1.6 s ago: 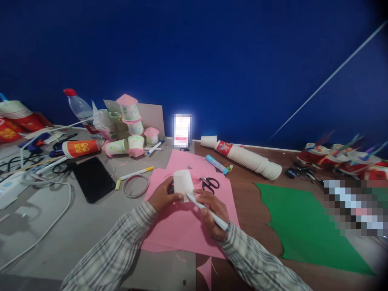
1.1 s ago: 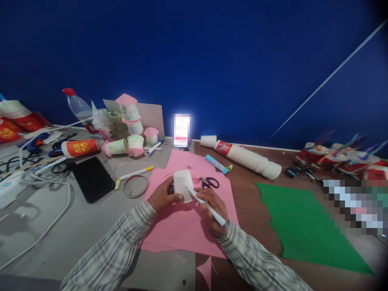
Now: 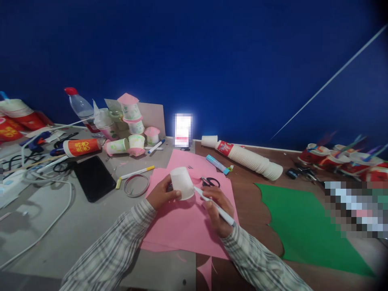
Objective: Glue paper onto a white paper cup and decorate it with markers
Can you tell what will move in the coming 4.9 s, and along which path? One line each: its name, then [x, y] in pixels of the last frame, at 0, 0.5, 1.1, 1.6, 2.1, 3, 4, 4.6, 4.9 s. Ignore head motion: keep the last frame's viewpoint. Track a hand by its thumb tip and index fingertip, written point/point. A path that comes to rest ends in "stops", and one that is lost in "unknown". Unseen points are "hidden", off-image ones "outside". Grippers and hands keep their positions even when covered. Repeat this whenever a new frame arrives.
white marker with grey tip: [214, 205] [204, 213] [211, 209] [217, 195] [215, 195] [208, 209] [206, 218] [197, 217] [197, 218]
grey marker cap: [169, 187] [169, 187] [170, 187] [170, 188] [168, 185] [163, 179] [178, 202] [174, 191] [176, 192]
left hand: [182, 193]/[182, 176] [181, 194]/[181, 176] [181, 192]/[181, 175] [184, 194]/[182, 175] [183, 197]/[184, 176] [170, 185]/[172, 174] [176, 201]/[178, 199] [173, 184]/[174, 188] [174, 186]/[176, 190]
right hand: [208, 200]/[203, 195] [198, 210]/[192, 203] [205, 204]/[200, 197] [210, 193]/[208, 182] [206, 194]/[208, 180] [198, 214]/[199, 197] [199, 219]/[197, 207] [197, 234]/[186, 212] [194, 228]/[184, 212]

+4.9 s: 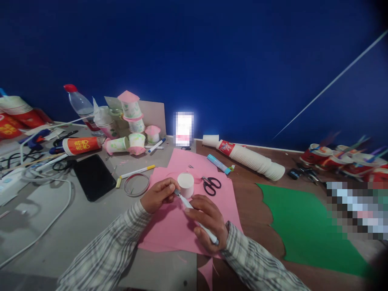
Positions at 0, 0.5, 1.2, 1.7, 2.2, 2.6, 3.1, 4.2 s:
white marker with grey tip: [199, 219] [199, 219] [200, 221] [203, 225] [210, 213] [214, 182] [205, 176] [201, 179]
grey marker cap: [177, 192] [177, 192] [182, 200] [190, 192] [198, 184] hidden hidden hidden
left hand: [176, 185]/[177, 190] [175, 186]/[177, 190] [183, 194]/[186, 202] [186, 200]/[188, 209] [157, 177]/[167, 173] [188, 199]/[181, 171] [185, 194]/[180, 174] [183, 195]/[179, 174]
right hand: [196, 229]/[186, 212] [195, 228]/[186, 213] [194, 225]/[186, 210] [196, 224]/[181, 220] [202, 213]/[195, 204] [207, 183]/[214, 167] [203, 189]/[198, 179] [204, 183]/[198, 176]

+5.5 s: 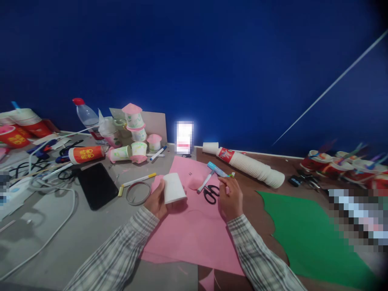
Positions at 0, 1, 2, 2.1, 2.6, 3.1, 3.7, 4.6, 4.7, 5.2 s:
white paper cup: [174, 188] [187, 199] stops
white marker with yellow tip: [136, 181] [136, 181] [133, 181] [132, 182] [134, 182] [161, 189] [179, 203] [160, 181] [161, 184] [165, 188]
yellow marker cap: [152, 175] [152, 175] hidden hidden hidden [175, 187] [192, 201] [219, 192] [203, 200] [191, 206]
left hand: [162, 179]/[178, 180] [180, 211]/[187, 185] [174, 199]/[183, 195] [174, 197]/[182, 194] [177, 196]/[177, 204] [174, 196]/[171, 183] [182, 209]/[187, 199] [158, 178]/[161, 174] [159, 180]/[161, 176] [162, 185]/[163, 180]
right hand: [223, 184]/[217, 178] [225, 179]/[225, 170] [147, 180]/[146, 180] [144, 180]/[146, 178] [143, 180]/[142, 175] [173, 187]/[168, 186] [189, 203]/[185, 201] [213, 195]/[212, 188] [198, 203]/[198, 195] [187, 207]/[186, 201]

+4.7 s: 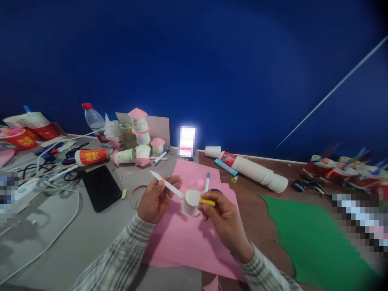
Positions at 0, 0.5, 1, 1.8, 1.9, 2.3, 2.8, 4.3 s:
white paper cup: [192, 203] [192, 203] [192, 203] [192, 203] [192, 203] [193, 202] [190, 199] [188, 190]
white marker with yellow tip: [167, 185] [171, 189] [171, 190] [177, 193] [198, 182] [235, 183] [233, 183] [221, 202]
yellow marker cap: [208, 202] [196, 208] [198, 205] [215, 218] [234, 209] [267, 200] [259, 193] [254, 208]
left hand: [165, 181]/[166, 177] [168, 186]/[169, 182] [168, 189]/[168, 185] [168, 192]/[180, 186] [165, 192]/[175, 177] [195, 221]/[191, 184] [192, 213]/[190, 185] [187, 197]/[190, 186]
right hand: [203, 205]/[203, 197] [192, 209]/[191, 203] [195, 206]/[194, 203] [196, 214]/[195, 205] [220, 202]/[217, 190] [246, 187]/[249, 187] [238, 188]/[239, 183] [213, 201]/[206, 198]

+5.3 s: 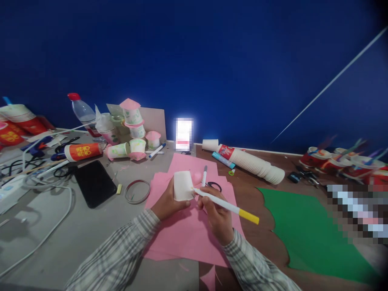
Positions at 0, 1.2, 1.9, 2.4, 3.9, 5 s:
white marker with yellow tip: [216, 200] [210, 209] stops
yellow marker cap: [249, 217] [235, 231] [232, 232] stops
right hand: [205, 198]/[202, 190] [198, 203]/[197, 195] stops

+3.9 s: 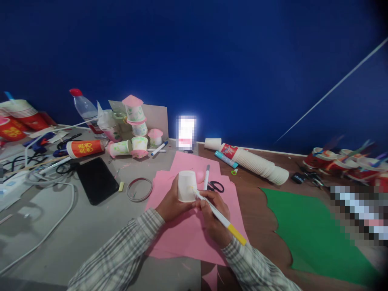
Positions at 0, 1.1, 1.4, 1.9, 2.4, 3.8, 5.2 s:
white marker with yellow tip: [212, 208] [212, 208] [205, 214] [213, 206] [208, 213] [214, 206] [207, 215]
yellow marker cap: [237, 234] [236, 234] [229, 239] [237, 232] [234, 237] [240, 229] [233, 236]
right hand: [203, 201]/[201, 194] [203, 200]/[200, 194] [196, 206]/[193, 201] [204, 199]/[201, 193] [199, 205]/[196, 199] [205, 198]/[202, 195] [196, 208]/[192, 204]

